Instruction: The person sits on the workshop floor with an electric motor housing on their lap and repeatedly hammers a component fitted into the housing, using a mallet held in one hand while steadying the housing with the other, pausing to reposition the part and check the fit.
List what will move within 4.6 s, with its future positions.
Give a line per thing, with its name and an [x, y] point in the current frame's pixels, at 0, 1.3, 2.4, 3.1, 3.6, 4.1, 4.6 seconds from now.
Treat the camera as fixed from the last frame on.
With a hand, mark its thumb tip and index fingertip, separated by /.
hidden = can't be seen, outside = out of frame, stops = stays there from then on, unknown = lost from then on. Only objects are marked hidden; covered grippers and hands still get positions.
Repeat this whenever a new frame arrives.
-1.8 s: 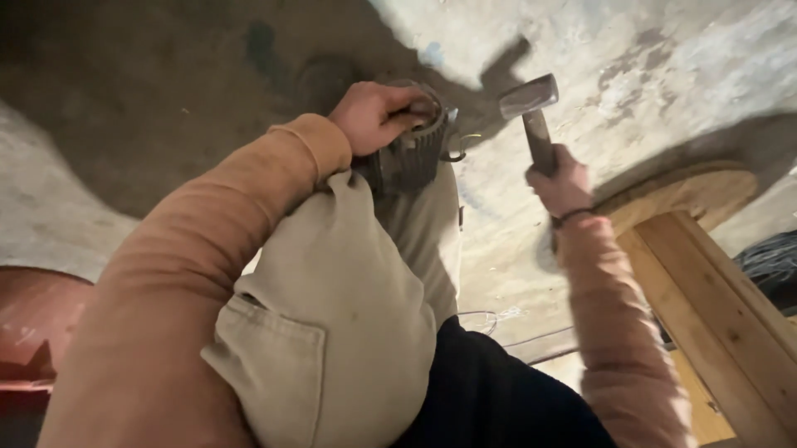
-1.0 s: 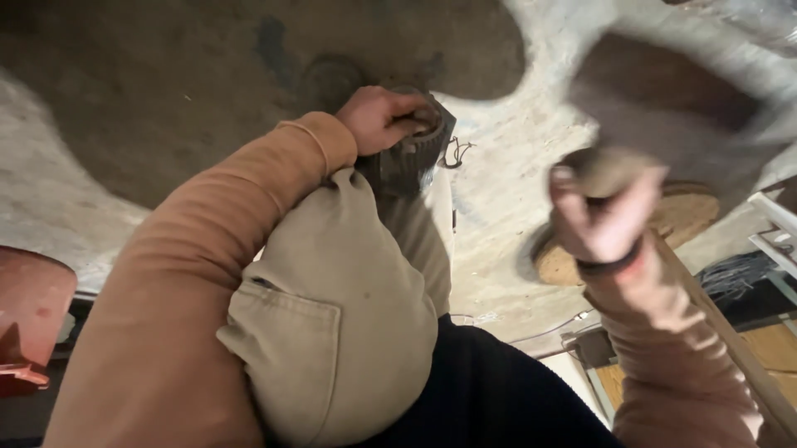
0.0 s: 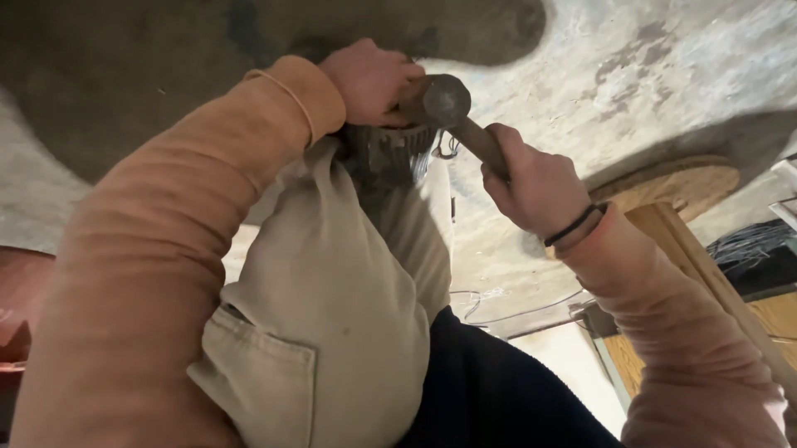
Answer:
steel club hammer with wooden handle: [466, 127] [523, 118] [467, 128] [593, 119] [609, 151] [513, 116] [517, 119]
left hand: [409, 121]/[419, 89] [410, 117]/[421, 102] [406, 116]/[416, 103] [404, 118]/[423, 102] [409, 112]/[428, 102] [399, 104]/[421, 101] [388, 124]/[416, 116]
right hand: [486, 169]/[492, 131] [514, 167]/[536, 126] [505, 173]/[513, 156] [520, 171]/[546, 138] [528, 177]/[532, 160] [500, 161]/[523, 132] [507, 161]/[514, 149]

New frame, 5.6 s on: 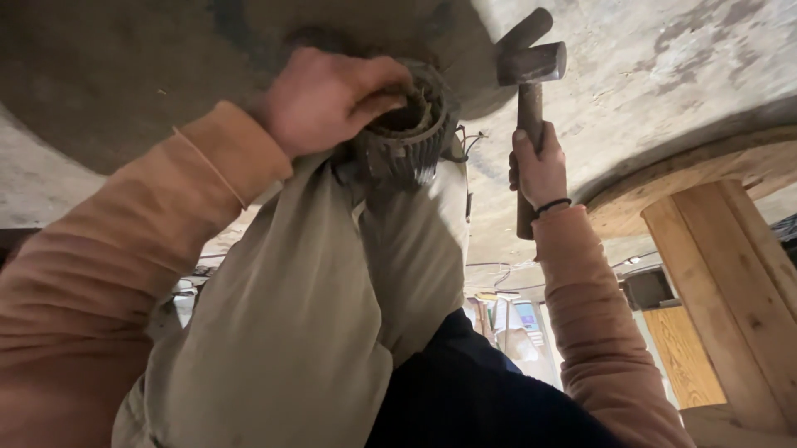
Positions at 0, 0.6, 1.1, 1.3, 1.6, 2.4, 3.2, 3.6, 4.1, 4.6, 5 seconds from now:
steel club hammer with wooden handle: [530, 98] [534, 99] [535, 97] [536, 98] [537, 97] [535, 97] [557, 138] [501, 155] [517, 145] [531, 138] [494, 135]
short dark steel chisel: [395, 95] [420, 84] [413, 88] [413, 92] [412, 90] [418, 104] hidden hidden hidden hidden hidden
left hand: [398, 103]/[404, 80] [419, 101]/[433, 60] [409, 110]/[419, 74] [409, 109]/[420, 77] [408, 108]/[420, 75] [405, 118]/[420, 87] [398, 98]/[417, 91] [400, 102]/[417, 99] [397, 98]/[419, 100] [392, 93]/[425, 96] [389, 86]/[421, 94]
right hand: [517, 132]/[521, 136] [517, 132]/[521, 137] [519, 130]/[521, 137] [518, 130]/[521, 138] [519, 130]/[521, 137] [517, 129]/[519, 136] [539, 179]/[560, 153] [500, 199]/[526, 161] [517, 189]/[543, 154] [516, 196]/[542, 159] [501, 183]/[525, 146]

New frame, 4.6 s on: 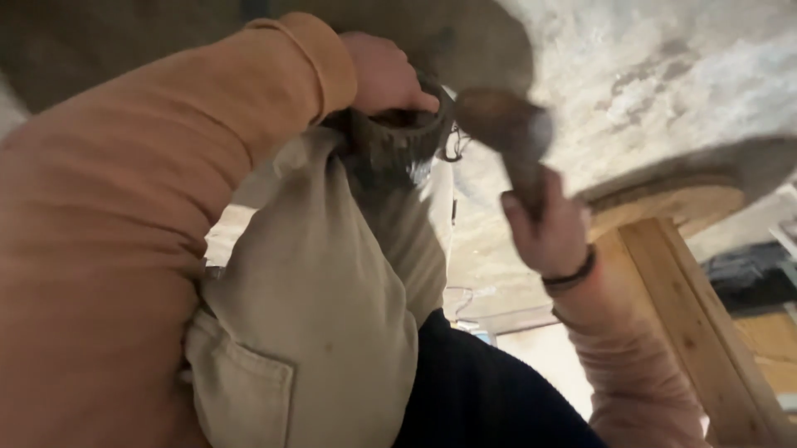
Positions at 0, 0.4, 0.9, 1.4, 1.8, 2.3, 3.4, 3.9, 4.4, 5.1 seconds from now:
steel club hammer with wooden handle: [518, 154] [486, 152] [499, 158] [529, 147] [480, 153] [504, 159] [512, 114] [508, 117] [502, 117] [512, 109]
left hand: [396, 109]/[423, 116] [394, 103]/[420, 113] [400, 102]/[427, 110] [402, 102]/[423, 112] [408, 101]/[411, 102] [409, 102]/[405, 97] [436, 139]/[429, 116] [409, 144]/[418, 126] [421, 134]/[424, 118] [384, 167]/[416, 81]
right hand: [504, 203]/[526, 174] [489, 194]/[510, 163] [500, 197]/[518, 171] [510, 195]/[531, 169] [481, 191]/[496, 166] [486, 190]/[499, 166] [496, 143]/[499, 147] [497, 140]/[494, 146] [490, 145]/[501, 136] [413, 132]/[415, 101]

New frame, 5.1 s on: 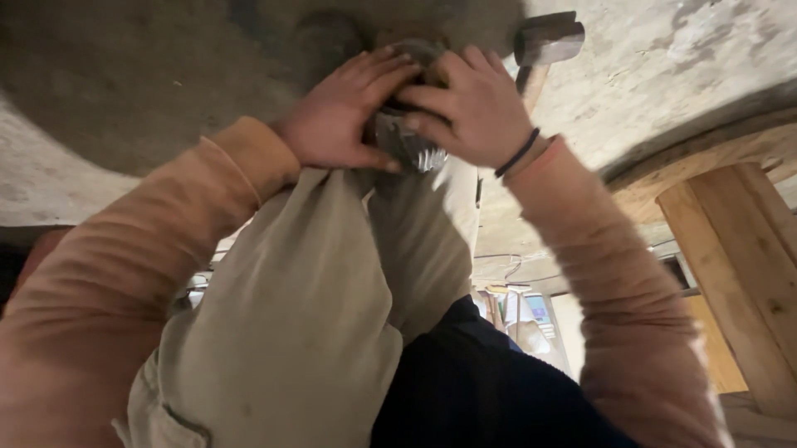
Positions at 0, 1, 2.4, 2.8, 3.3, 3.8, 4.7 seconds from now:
finned grey electric motor housing: [407, 118] [423, 104] [512, 119] [485, 105] [462, 97] [437, 100] [426, 95]
short dark steel chisel: hidden hidden [604, 167] [573, 153] [548, 149] [505, 145] [499, 132]
left hand: [390, 160]/[412, 61] [396, 148]/[361, 31] [459, 170]/outside [441, 155]/[452, 4] [412, 144]/[422, 24] [391, 128]/[389, 55] [385, 107]/[372, 60]
right hand: [416, 119]/[414, 85] [581, 44]/[552, 53] [568, 166]/[574, 103] [545, 149]/[548, 99] [521, 145]/[527, 103] [482, 142]/[488, 112] [486, 125]/[480, 120]

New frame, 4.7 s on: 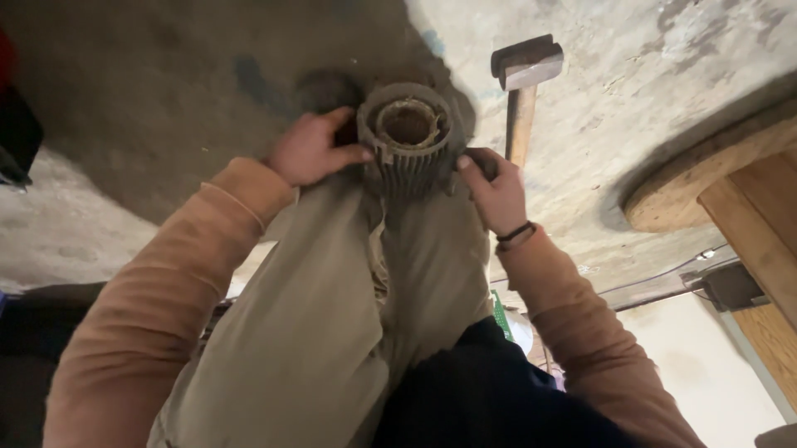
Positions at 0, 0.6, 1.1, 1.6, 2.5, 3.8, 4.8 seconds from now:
steel club hammer with wooden handle: [523, 96] [523, 96] [523, 96] [523, 96] [523, 96] [554, 159] [531, 165]
finned grey electric motor housing: [408, 138] [399, 146] [394, 147] [394, 147] [401, 136] [386, 152] [391, 161]
short dark steel chisel: [481, 163] [471, 129] [433, 109] hidden hidden hidden hidden
left hand: [367, 157]/[354, 116] [405, 148]/[407, 110] [402, 128]/[416, 99] [370, 133]/[406, 108] [421, 157]/[416, 106] [415, 138]/[425, 110] [412, 135]/[418, 111]
right hand: [466, 159]/[463, 153] [515, 101]/[486, 89] [435, 115]/[436, 95] [417, 133]/[418, 111] [413, 138]/[415, 95] [527, 169]/[552, 146] [510, 187]/[510, 191]

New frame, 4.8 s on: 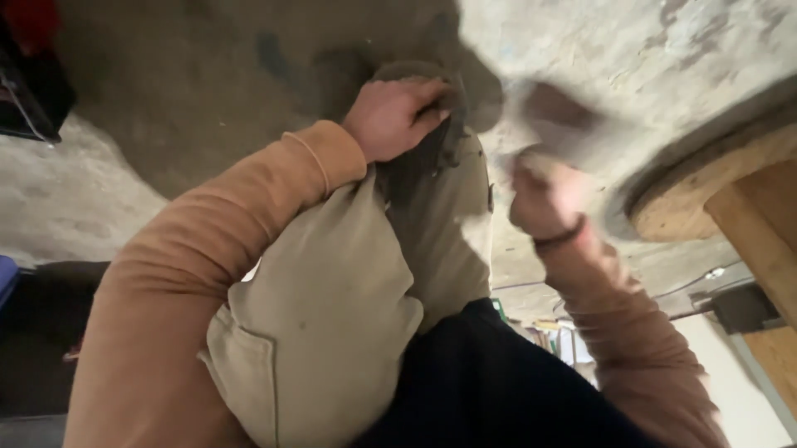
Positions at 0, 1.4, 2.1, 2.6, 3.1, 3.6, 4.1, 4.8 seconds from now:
steel club hammer with wooden handle: [552, 141] [550, 125] [474, 136] [479, 138] [471, 128] [618, 128] [647, 151] [534, 127]
finned grey electric motor housing: [418, 134] [398, 127] [397, 130] [403, 128] [406, 130] [405, 122] [404, 119] [407, 115]
left hand: [440, 110]/[447, 89] [392, 102]/[416, 98] [395, 101]/[409, 98] [395, 101]/[413, 96] [423, 94]/[401, 91] [401, 108]/[420, 90] [398, 101]/[421, 93] [398, 95]/[424, 87]
right hand: [531, 162]/[530, 167] [515, 157]/[532, 127] [476, 168]/[500, 136] [470, 164]/[482, 129] [459, 157]/[473, 116] [526, 159]/[540, 131] [549, 162]/[554, 139] [506, 161]/[509, 145]

